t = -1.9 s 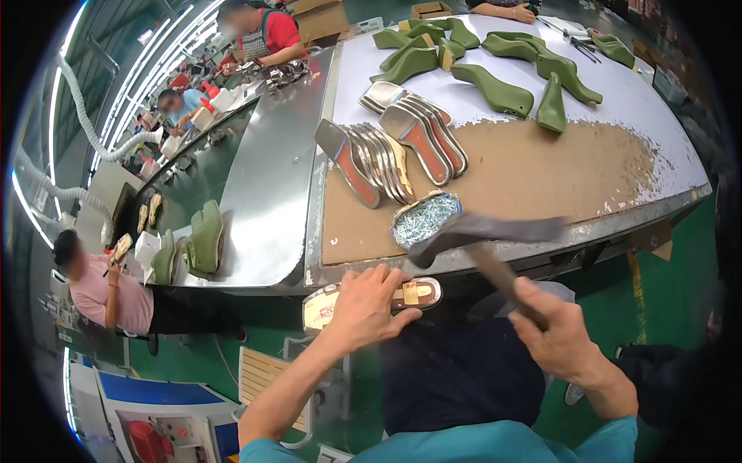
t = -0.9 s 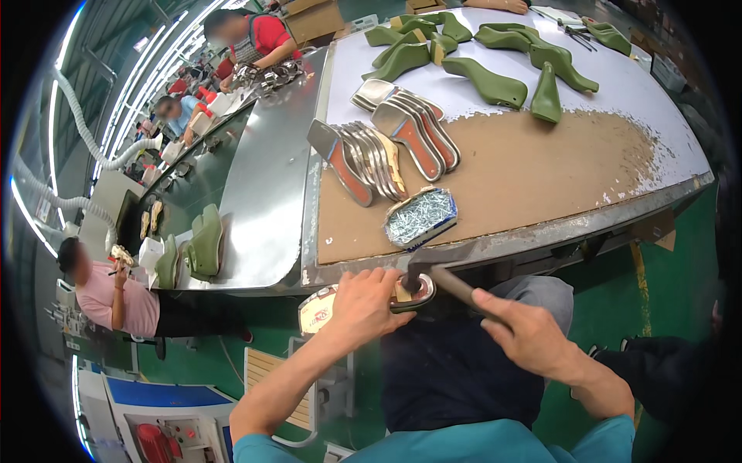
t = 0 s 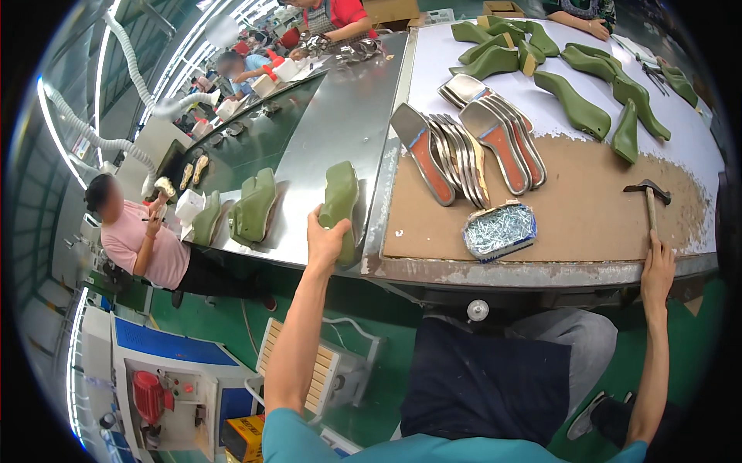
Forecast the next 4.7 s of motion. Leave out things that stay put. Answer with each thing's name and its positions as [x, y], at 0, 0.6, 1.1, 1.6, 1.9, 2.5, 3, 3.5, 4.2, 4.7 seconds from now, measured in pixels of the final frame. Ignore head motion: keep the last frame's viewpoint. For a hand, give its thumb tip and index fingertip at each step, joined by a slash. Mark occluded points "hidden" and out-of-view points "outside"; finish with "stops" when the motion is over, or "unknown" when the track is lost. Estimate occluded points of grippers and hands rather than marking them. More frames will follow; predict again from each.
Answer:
claw hammer with wooden handle: [652, 211] [653, 211] [657, 204] [666, 182] [666, 182] [666, 182] [666, 182] [658, 210] [691, 162] [691, 162]
green shoe last with attached insole: [339, 208] [331, 206] [292, 196] stops
green shoe last: [626, 133] [626, 133] [626, 133] [626, 133] [626, 133] [626, 133] [610, 154] [588, 189] stops
green shoe last: [640, 106] [640, 106] [640, 106] [640, 106] [640, 106] [636, 99] [602, 107] [610, 140] stops
green shoe last with tan toe: [574, 105] [574, 105] [574, 105] [574, 105] [580, 101] [544, 113] stops
green shoe last: hidden hidden hidden hidden hidden [635, 88] [635, 88] [635, 88] [626, 60] [669, 212]
orange and silver insole: [423, 155] [423, 155] [423, 155] [495, 109] [467, 92] [349, 213] [373, 207] [395, 204] [350, 199] [356, 206]
left hand: [347, 221]/[324, 206] [337, 218]/[316, 195] [438, 161]/[433, 145] [502, 145]/[472, 108] [504, 136]/[487, 120] [371, 228]/[361, 221] [390, 222]/[387, 222] [400, 216]/[403, 215] [382, 246]/[370, 232] [388, 249]/[377, 226]
right hand: [654, 252]/[655, 232] [653, 256]/[654, 239] [648, 260]/[649, 245] [626, 172]/[637, 168] [588, 128]/[602, 101] [640, 134]/[652, 113] [606, 134]/[611, 116] [650, 243]/[650, 226] [624, 88]/[638, 76] [614, 114]/[616, 95]

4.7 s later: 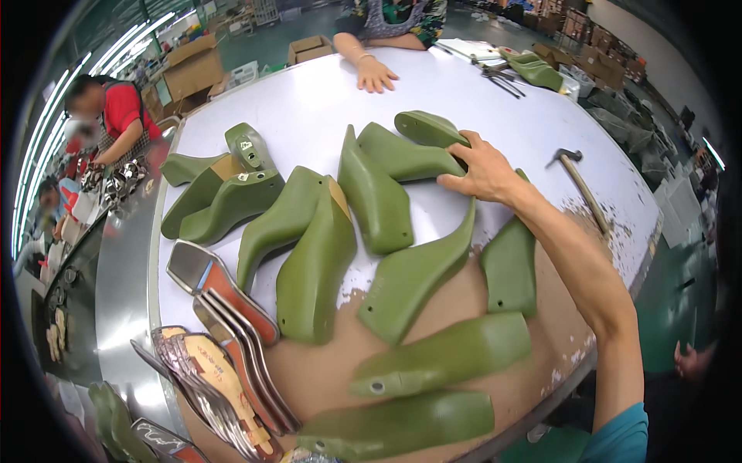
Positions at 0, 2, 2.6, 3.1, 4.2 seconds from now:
green shoe last: [400, 425] hidden hidden outside outside
orange and silver insole: [172, 446] outside outside outside outside
left hand: outside/[200, 460] outside unknown

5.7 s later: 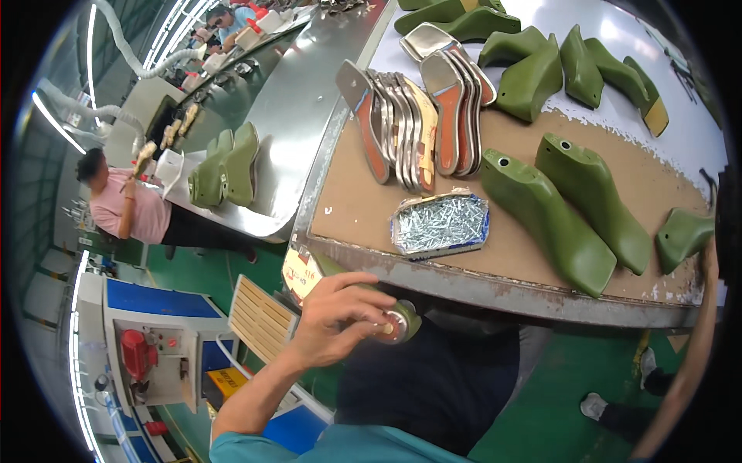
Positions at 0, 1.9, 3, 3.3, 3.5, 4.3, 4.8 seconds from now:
claw hammer with wooden handle: hidden [497, 350] [442, 361] [601, 405] [440, 343] [495, 344] [436, 357]
green shoe last: [354, 295] [346, 304] [344, 306] [342, 306] [339, 309] [342, 308] [336, 311]
left hand: [378, 326]/[377, 323] [376, 343]/[393, 302] [383, 342]/[386, 297] stops

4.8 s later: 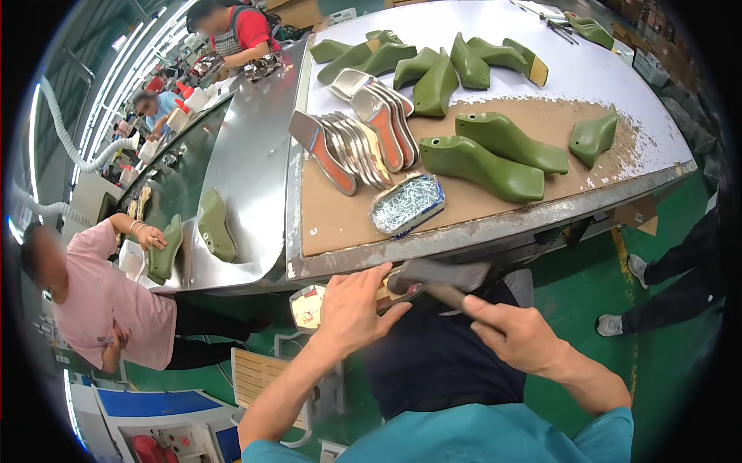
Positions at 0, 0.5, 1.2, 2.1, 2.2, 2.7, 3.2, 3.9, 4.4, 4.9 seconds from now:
claw hammer with wooden handle: [450, 295] [555, 276] [344, 240] [290, 226] [303, 204] [334, 200] [334, 200] [334, 200] [320, 187] [292, 273]
green shoe last with attached insole: [216, 226] [205, 216] [221, 243] [207, 248] [188, 238] [186, 250] stops
green shoe last: [354, 301] [356, 302] [356, 302] [356, 302] [356, 302] [364, 309] [214, 227] [226, 225] [232, 228] [219, 261]
orange and silver insole: [354, 299] [354, 298] [354, 298] [354, 298] [354, 298] [362, 305] hidden hidden hidden [210, 255]
left hand: [405, 309]/[388, 268] [245, 218]/[220, 201] [201, 237]/[216, 227] [212, 243]/[208, 245] [207, 244]/[182, 250] [196, 276]/[186, 275] [223, 240]/[191, 229] [234, 230]/[210, 230] [249, 231]/[216, 230] [194, 258]/[213, 238]
right hand: [478, 329]/[469, 298] [551, 320]/[563, 284] [357, 311]/[347, 269] [309, 257]/[284, 231] [329, 227]/[308, 207] [403, 320]/[368, 282] [224, 243]/[237, 225] [337, 272]/[333, 252] [344, 207]/[328, 186] [306, 300]/[293, 268]

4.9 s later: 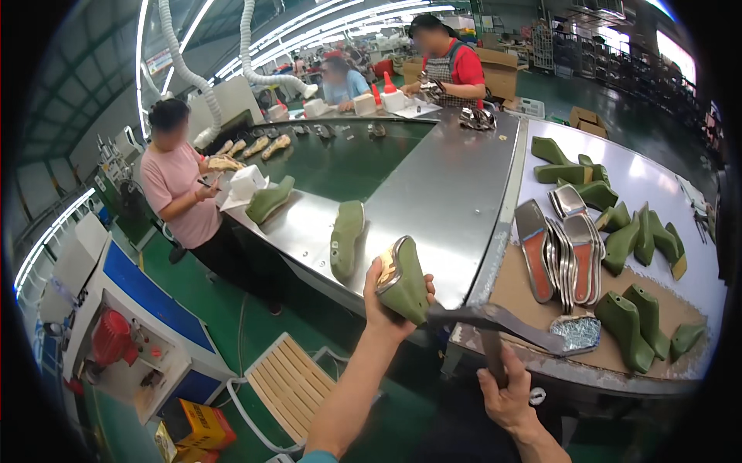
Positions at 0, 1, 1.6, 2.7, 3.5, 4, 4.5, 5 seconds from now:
claw hammer with wooden handle: [492, 345] [527, 313] [480, 301] [488, 316] [488, 316] [488, 316] [488, 316] [486, 304]
green shoe last: [403, 281] [397, 275] [371, 249] [317, 218] stops
green shoe last: [624, 330] [624, 330] [624, 330] [624, 330] [563, 386] [513, 416] [488, 391] [497, 387]
orange and silver insole: [534, 250] [534, 250] [534, 250] [525, 224] [539, 312] [539, 377] [483, 376] [494, 375]
left hand: [379, 260]/[411, 257] [400, 264]/[392, 257] [369, 265]/[340, 255] [534, 256]/[503, 229] [543, 387]/[565, 393] [516, 413]/[543, 384] [462, 373]/[455, 347] [449, 373]/[434, 351]
right hand: [484, 373]/[506, 345] [511, 347]/[532, 317] [496, 327]/[495, 308] [599, 350]/[617, 330] [554, 447]/[533, 442] outside/[541, 416] [533, 407]/[544, 383] [498, 330]/[496, 308]

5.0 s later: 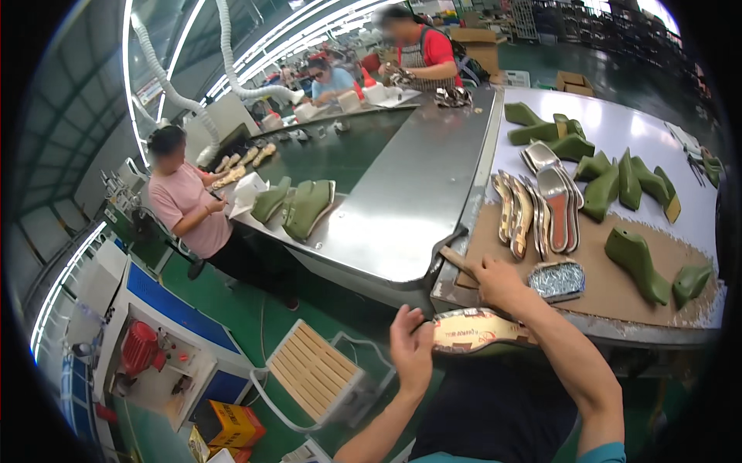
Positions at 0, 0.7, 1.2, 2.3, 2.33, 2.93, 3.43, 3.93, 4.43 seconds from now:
claw hammer with wooden handle: [461, 263] [639, 346] [617, 341] [606, 343] [606, 343] [608, 341] [603, 360] [583, 332] [611, 322]
green shoe last: [485, 339] [485, 339] [485, 339] [473, 339] [472, 339] [472, 334] [465, 331] [475, 332] [475, 334]
orange and silver insole: [482, 330] [482, 330] [482, 330] [465, 335] [465, 335] [465, 330] [456, 328] [470, 329] [470, 331]
left hand: [426, 324]/[411, 306] [553, 281]/[549, 275] [554, 267]/[559, 257] [532, 331]/[532, 327] [533, 332]/[532, 328] [518, 349]/[525, 316] [516, 351]/[519, 322] stops
right hand: [477, 286]/[472, 266] [623, 376]/[639, 353] [604, 372]/[620, 349] [602, 382]/[617, 351] [600, 384]/[617, 349] [593, 386]/[609, 355] [588, 397]/[612, 365] [590, 375]/[603, 339] [599, 367]/[617, 334]

